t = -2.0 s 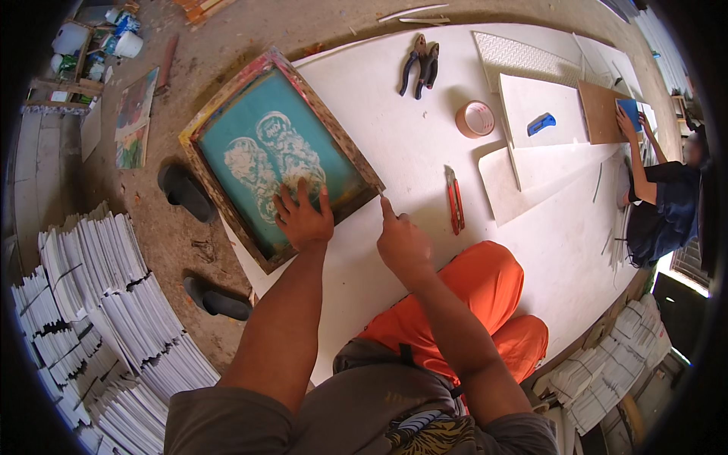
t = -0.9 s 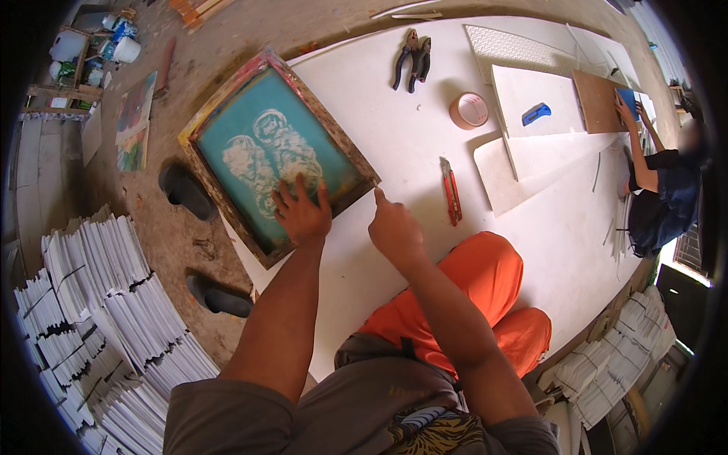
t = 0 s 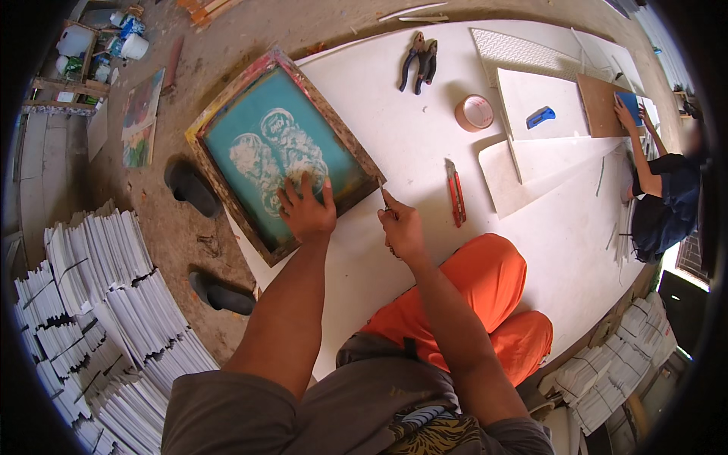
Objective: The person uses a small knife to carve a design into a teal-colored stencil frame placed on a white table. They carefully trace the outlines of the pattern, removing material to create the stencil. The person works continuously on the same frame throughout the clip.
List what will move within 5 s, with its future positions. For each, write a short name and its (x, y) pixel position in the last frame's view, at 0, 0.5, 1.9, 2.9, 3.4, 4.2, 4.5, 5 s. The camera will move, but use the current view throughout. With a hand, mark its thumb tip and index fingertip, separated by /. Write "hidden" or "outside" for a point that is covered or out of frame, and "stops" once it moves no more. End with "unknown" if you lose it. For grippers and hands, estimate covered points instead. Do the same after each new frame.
red and black utility knife: (388, 208) (390, 217) (390, 198) (385, 192) (387, 205) (379, 197) stops

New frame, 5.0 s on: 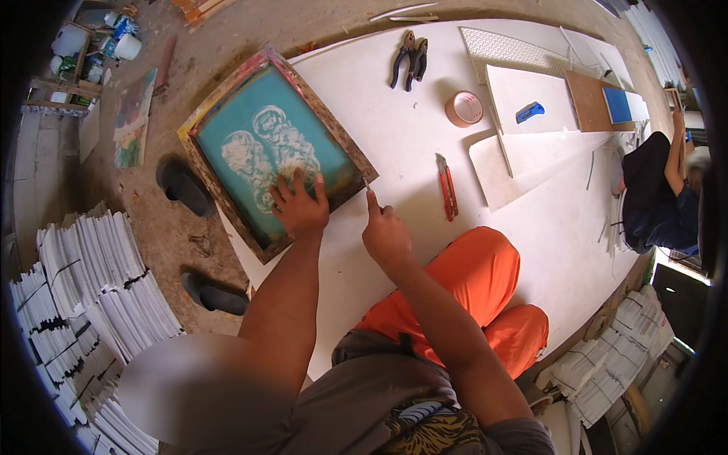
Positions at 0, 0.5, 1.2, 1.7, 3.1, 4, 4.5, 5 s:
red and black utility knife: (369, 190) (374, 215) (379, 219) (390, 220) (379, 180) (381, 204) (376, 185) (372, 177)
right hand: (374, 221)/(375, 196) (367, 212)/(370, 194) (378, 204)/(369, 193) (384, 227)/(388, 203) (385, 207)/(385, 184) (380, 200)/(375, 186) stops

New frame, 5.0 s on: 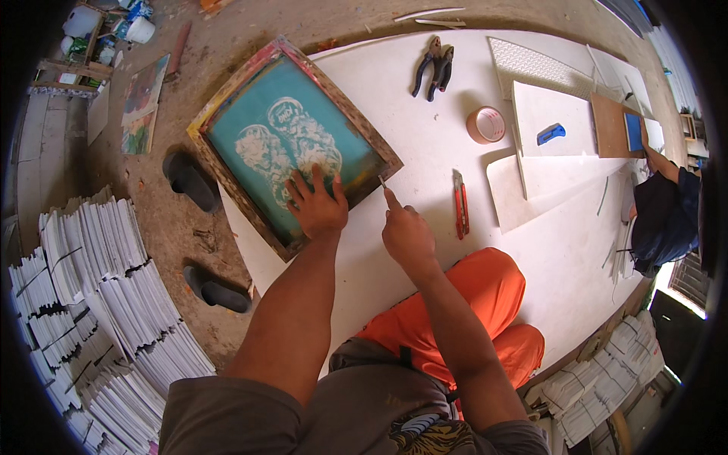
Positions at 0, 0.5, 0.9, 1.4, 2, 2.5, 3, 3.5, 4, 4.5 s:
red and black utility knife: (384, 188) (381, 185) (383, 191) (397, 219) (382, 204) (377, 198) (378, 197) (393, 226) (384, 227) (375, 203)
right hand: (391, 216)/(391, 193) (384, 217)/(388, 192) (381, 212)/(384, 191) (396, 202)/(385, 189) (383, 224)/(384, 202) (377, 223)/(379, 201) (379, 220)/(380, 198) (396, 210)/(379, 198) (383, 243)/(382, 214) (381, 226)/(379, 202)

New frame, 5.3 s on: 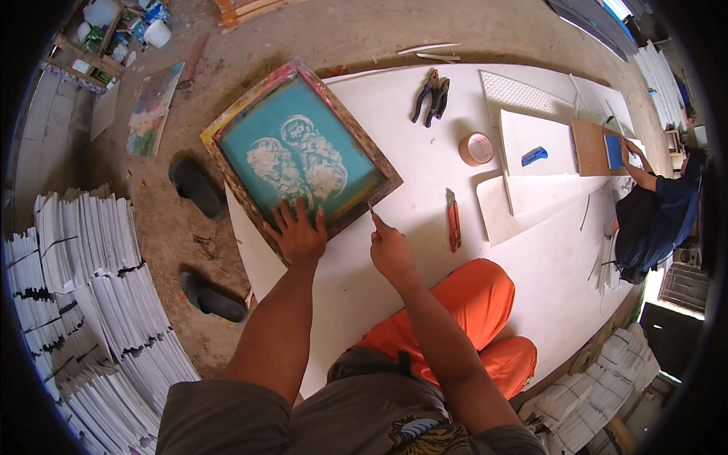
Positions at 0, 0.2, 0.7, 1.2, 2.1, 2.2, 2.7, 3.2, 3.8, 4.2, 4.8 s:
red and black utility knife: (373, 214) (371, 212) (372, 221) (374, 239) (370, 225) (369, 223) (365, 219) (368, 220) (367, 217) (366, 218) (365, 227)
right hand: (377, 241)/(377, 214) (373, 242)/(374, 213) (372, 239)/(375, 215) (372, 230)/(369, 218) (374, 246)/(374, 227) (373, 246)/(374, 226) (370, 249)/(370, 224) (373, 247)/(374, 225) (376, 242)/(373, 225) (371, 237)/(371, 225) (364, 242)/(366, 224)

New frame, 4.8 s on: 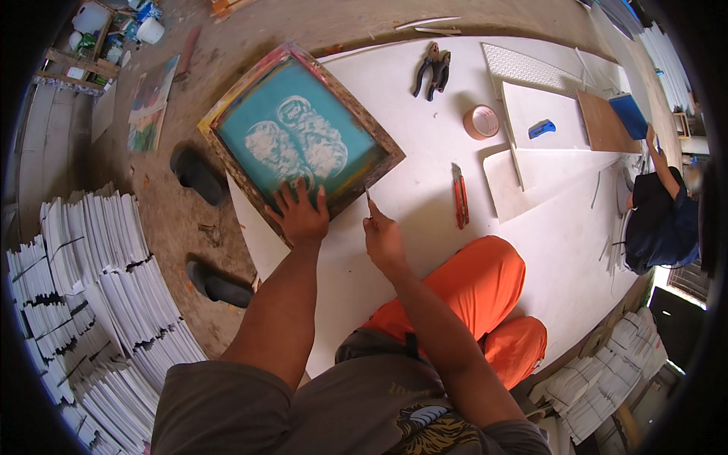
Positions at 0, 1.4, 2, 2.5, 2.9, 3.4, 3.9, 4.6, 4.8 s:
wooden screen-printing frame with teal mesh: (298, 140) (297, 139) (297, 140) (297, 141) (297, 140) (298, 139) (299, 134) (308, 128) (307, 128)
red and black utility knife: (370, 205) (361, 202) (358, 199) (360, 205) (365, 219) (382, 236) (402, 242) (386, 194) (376, 186)
left hand: (321, 191)/(299, 179) (321, 191)/(299, 179) (322, 193)/(300, 180) (321, 191)/(299, 179) (321, 191)/(299, 178) (321, 190)/(301, 179) (333, 203)/(318, 191) (329, 174)/(305, 168) (329, 177)/(305, 171)
right hand: (368, 220)/(370, 202) (366, 226)/(366, 206) (361, 226)/(363, 207) (361, 224)/(363, 208) (363, 224)/(361, 208) (378, 217)/(370, 206) (401, 233)/(395, 214) (391, 211)/(389, 191) (383, 207)/(380, 186)

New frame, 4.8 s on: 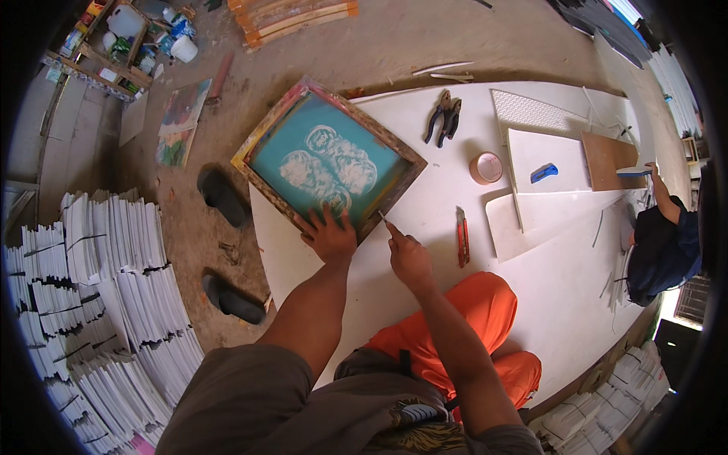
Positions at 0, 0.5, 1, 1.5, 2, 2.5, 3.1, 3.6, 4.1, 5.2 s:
red and black utility knife: (387, 224) (384, 219) (389, 228) (383, 220) (388, 229) (389, 240) (397, 247) (397, 227) (393, 222) (401, 247)

